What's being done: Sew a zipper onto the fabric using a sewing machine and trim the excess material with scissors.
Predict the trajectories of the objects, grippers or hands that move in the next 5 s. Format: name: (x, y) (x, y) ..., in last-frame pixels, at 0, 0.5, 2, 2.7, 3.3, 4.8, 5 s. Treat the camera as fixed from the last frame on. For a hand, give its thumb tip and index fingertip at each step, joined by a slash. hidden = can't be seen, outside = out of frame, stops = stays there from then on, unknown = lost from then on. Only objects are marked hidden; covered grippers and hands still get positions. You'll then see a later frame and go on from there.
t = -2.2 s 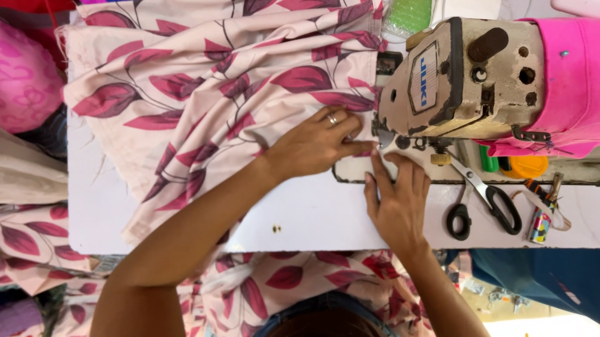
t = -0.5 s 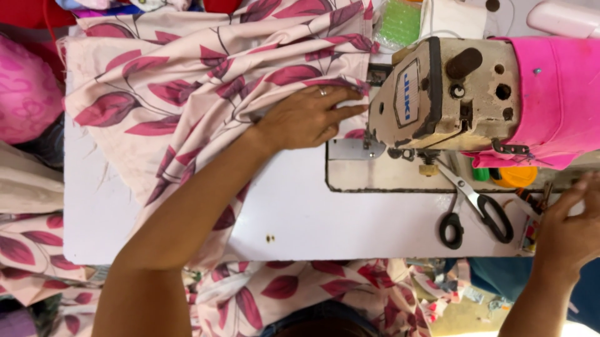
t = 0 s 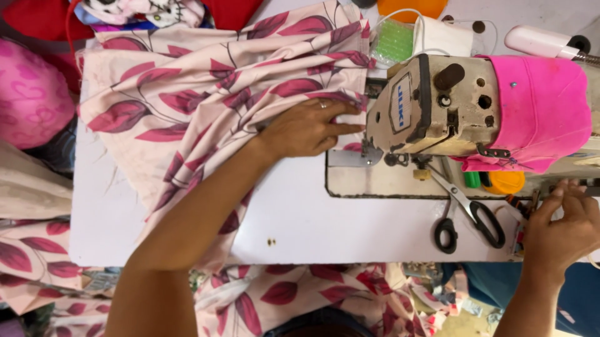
pink leaf-print fabric with white zipper: (225, 117) (229, 116) (257, 109) (260, 107) (253, 112) (251, 161) (244, 173)
black-handled scissors: (462, 206) (462, 206) (374, 205) (378, 183) (407, 199) (439, 161) (439, 161)
left hand: (338, 129)/(364, 128) (339, 126)/(362, 110) (349, 119)/(340, 117) (351, 120)/(342, 118) (349, 127)/(337, 118) unknown
right hand: (567, 190)/(569, 180) (473, 217)/(490, 198) (382, 211)/(351, 212) (375, 188)/(357, 191) (404, 233)/(412, 206) (331, 195)/(329, 194) (334, 219)/(340, 231)

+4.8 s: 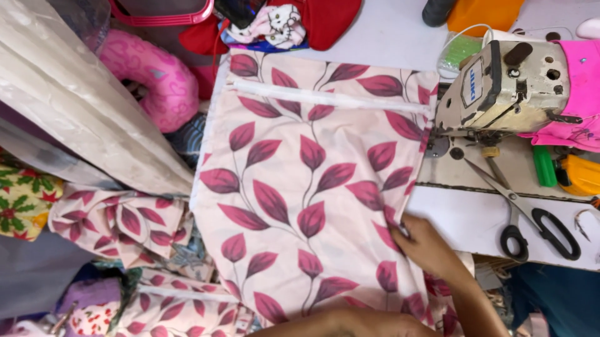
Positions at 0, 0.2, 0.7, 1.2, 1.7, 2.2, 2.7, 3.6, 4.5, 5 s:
pink leaf-print fabric with white zipper: (314, 187) (309, 198) (302, 216) (305, 213) (311, 212) (315, 202) (316, 192) (326, 190) (325, 204) (331, 200)
black-handled scissors: (520, 208) (520, 208) (520, 208) (506, 214) (475, 248) (467, 246) (460, 249) (450, 221) (515, 182) hidden
right hand: (391, 230)/(389, 228) (393, 254)/(399, 268) (431, 303)/(419, 299) (504, 251)/(521, 215) (485, 288)/(492, 246) (474, 280)/(470, 247) (472, 288)/(467, 250) (460, 255)/(461, 220) (434, 211)/(434, 199) (364, 141)/(360, 136)

